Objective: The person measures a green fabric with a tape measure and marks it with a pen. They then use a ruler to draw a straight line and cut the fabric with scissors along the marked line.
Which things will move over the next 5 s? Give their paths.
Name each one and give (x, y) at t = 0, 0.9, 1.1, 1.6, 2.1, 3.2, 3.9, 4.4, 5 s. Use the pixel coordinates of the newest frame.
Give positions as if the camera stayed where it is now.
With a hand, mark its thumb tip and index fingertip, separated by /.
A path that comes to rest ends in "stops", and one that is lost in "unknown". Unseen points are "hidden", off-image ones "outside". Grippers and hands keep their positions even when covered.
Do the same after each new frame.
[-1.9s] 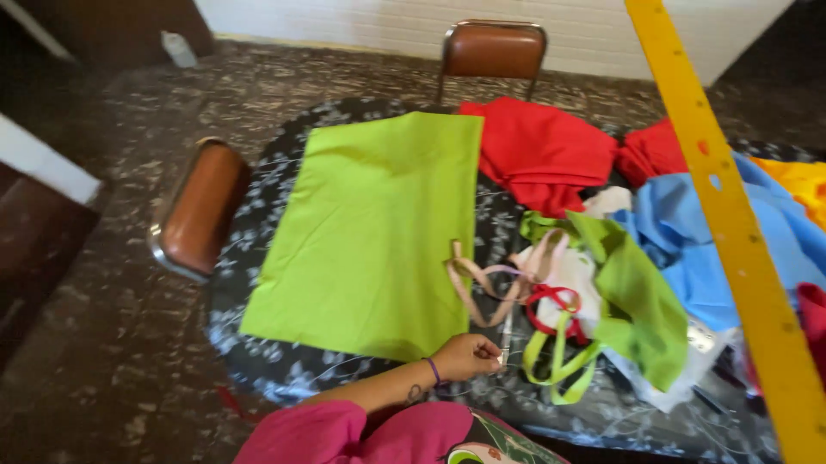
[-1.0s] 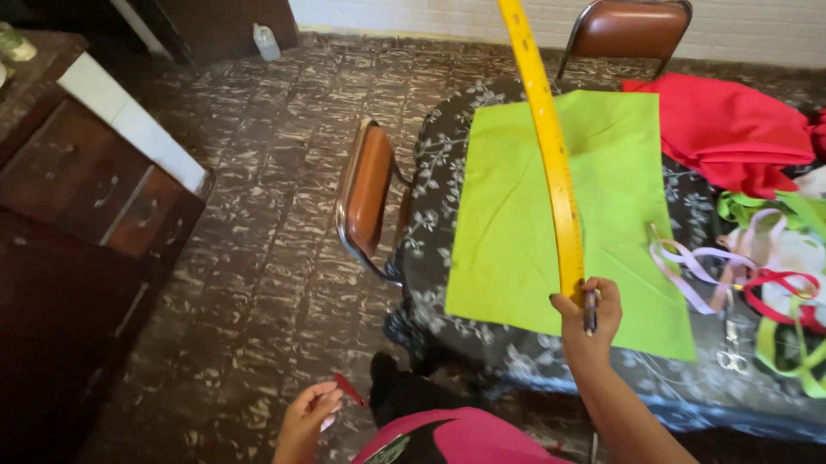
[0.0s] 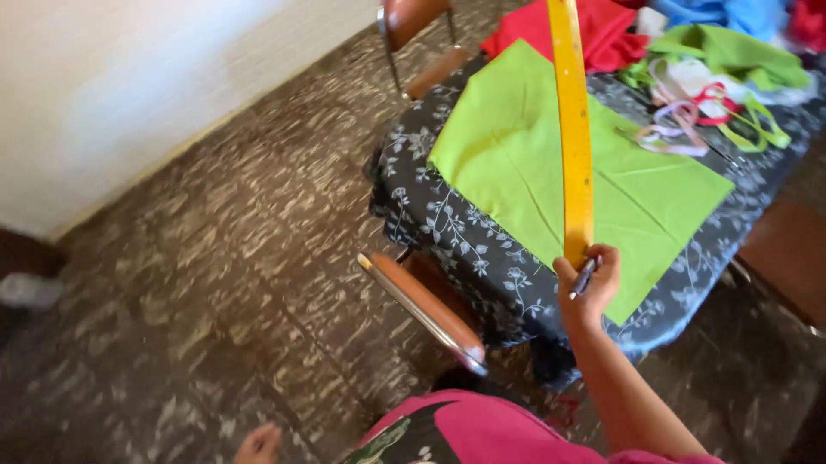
long yellow ruler: (574, 122) (553, 149) (533, 145) (534, 147) (536, 139) (546, 131) (546, 131) (552, 137) (558, 135)
flat lime green fabric piece: (561, 174) (561, 174) (561, 174) (561, 174) (552, 178) (536, 157) (543, 163) stops
purple pen: (583, 277) (463, 287) (441, 268) (584, 276) (565, 248) (483, 190) (487, 187) (491, 193) (490, 196)
left hand: (280, 425)/(274, 420) (493, 200)/(492, 192) (479, 210)/(486, 190) (472, 204)/(488, 183) (454, 83)/(461, 95) (390, 31)/(381, 39) (437, 99)/(442, 74) (525, 153)/(555, 131) (527, 155)/(561, 132)
right hand: (562, 265)/(586, 257) (454, 270)/(471, 276) (437, 258)/(451, 257) (582, 264)/(605, 273) (563, 233)/(588, 243) (488, 179)/(503, 177) (495, 186)/(506, 175) (496, 195)/(506, 183) (496, 201)/(505, 186)

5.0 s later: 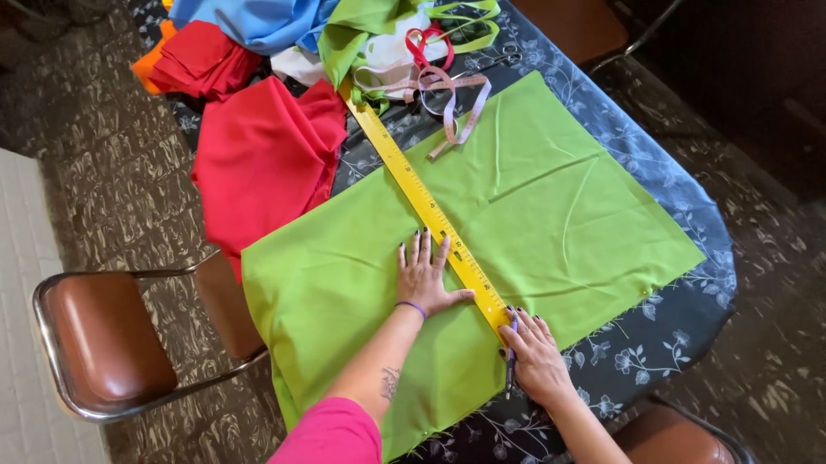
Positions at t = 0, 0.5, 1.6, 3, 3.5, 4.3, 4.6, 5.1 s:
long yellow ruler: (445, 237) (460, 255) (462, 260) (437, 224) (455, 249) (459, 258) (459, 256) (456, 248)
purple pen: (511, 357) (574, 425) (586, 462) (417, 166) (424, 172) (555, 357) (639, 440) (579, 437)
left hand: (475, 294)/(446, 235) (477, 296)/(449, 237) (477, 298)/(450, 237) (471, 289)/(444, 235) (471, 290)/(444, 233) (476, 298)/(446, 238) (476, 296)/(446, 235) (463, 361)/(440, 324)
right hand: (520, 350)/(499, 329) (551, 419)/(575, 400) (566, 451)/(592, 429) (418, 176)/(415, 161) (425, 181)/(423, 168) (572, 378)/(558, 357) outside/(649, 438) outside/(589, 451)

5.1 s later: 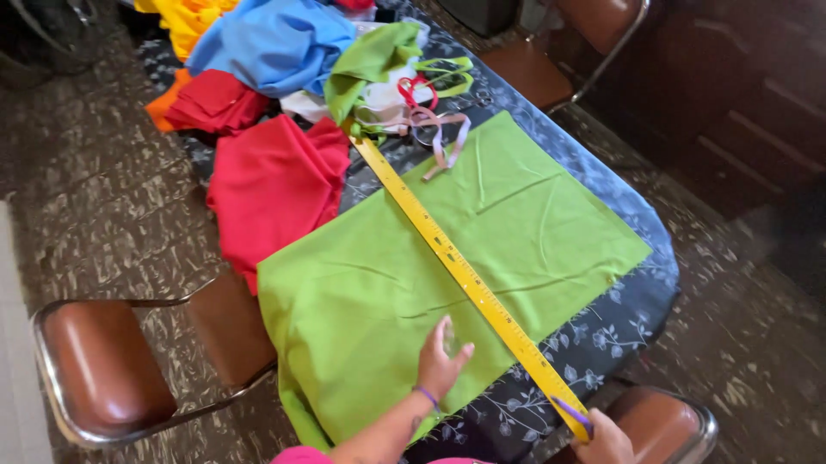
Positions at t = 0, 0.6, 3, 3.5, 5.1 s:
long yellow ruler: (452, 258) (355, 262) (374, 273) stops
purple pen: (574, 415) (467, 395) (711, 219) (631, 197) (487, 124)
silver metal scissors: (471, 103) (471, 103) (471, 103) (471, 103) (537, 126)
left hand: (471, 345)/(447, 317) (422, 345)/(412, 330) (748, 222)/(739, 215) (664, 188)/(643, 188) outside/(812, 365)
right hand: (573, 442)/(584, 426) (461, 418)/(482, 408) (804, 201)/(795, 175) (664, 163)/(665, 164) (550, 131)/(537, 138)

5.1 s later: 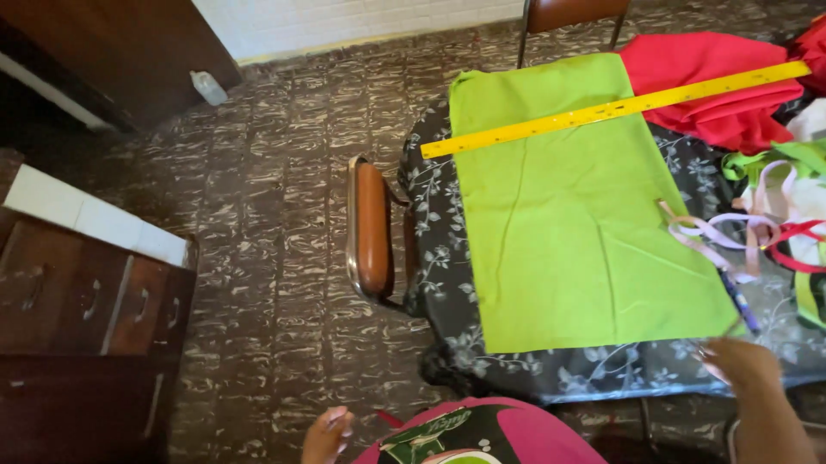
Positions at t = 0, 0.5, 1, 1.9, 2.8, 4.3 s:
silver metal scissors: (720, 339) (515, 269) (475, 210) (470, 200) (483, 194) (463, 186)
left hand: (350, 407)/(349, 402) (360, 260)/(364, 256) (391, 187)/(393, 185) (472, 194)/(475, 194) (471, 192)/(480, 193) (479, 172)/(477, 175)
right hand: (705, 352)/(700, 341) (497, 285)/(501, 289) (449, 222)/(463, 228) (441, 203)/(458, 206) (456, 199)/(473, 205) (444, 185)/(441, 192)

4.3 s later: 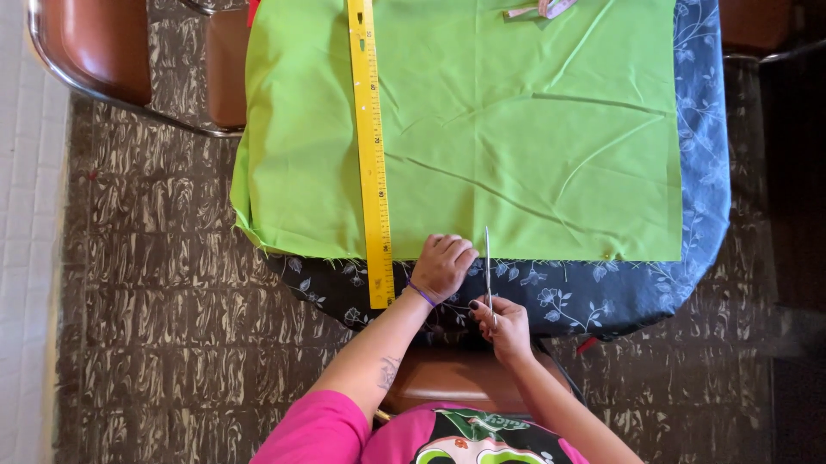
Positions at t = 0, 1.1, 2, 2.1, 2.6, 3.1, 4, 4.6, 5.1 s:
silver metal scissors: (488, 277) (490, 281) (489, 247) (489, 247) (489, 241) (489, 228) (488, 216) (488, 213) (490, 204)
right hand: (471, 301)/(475, 305) (473, 305)/(479, 310) (473, 271)/(477, 282) (473, 272)/(476, 281) (476, 262)/(477, 273) (476, 248)/(481, 260) (477, 233)/(482, 248) (472, 229)/(478, 242) (476, 224)/(480, 235)

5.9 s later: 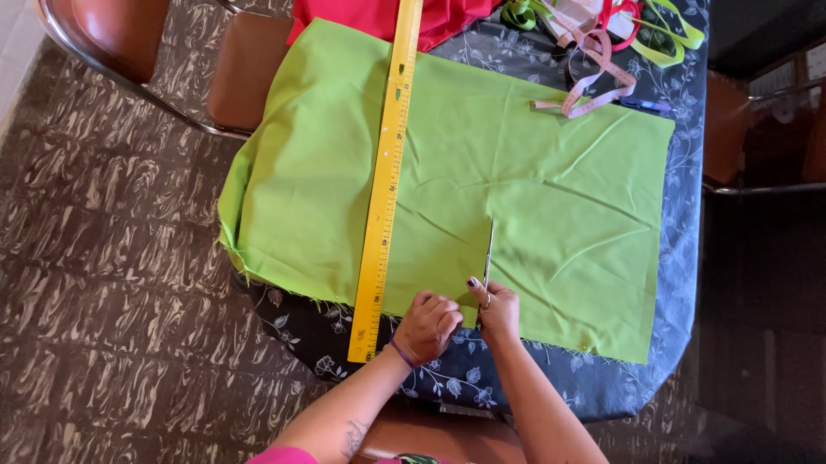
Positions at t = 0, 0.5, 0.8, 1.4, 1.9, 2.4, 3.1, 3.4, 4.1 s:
silver metal scissors: (488, 264) (493, 244) (492, 244) (493, 236) (495, 226) (493, 229) (498, 204) stops
right hand: (469, 278)/(473, 290) (481, 251)/(484, 273) (477, 251)/(483, 272) (480, 243)/(484, 263) (482, 227)/(493, 250) (476, 232)/(480, 248) (486, 208)/(500, 232) (488, 206)/(501, 232) (479, 214)/(488, 233)

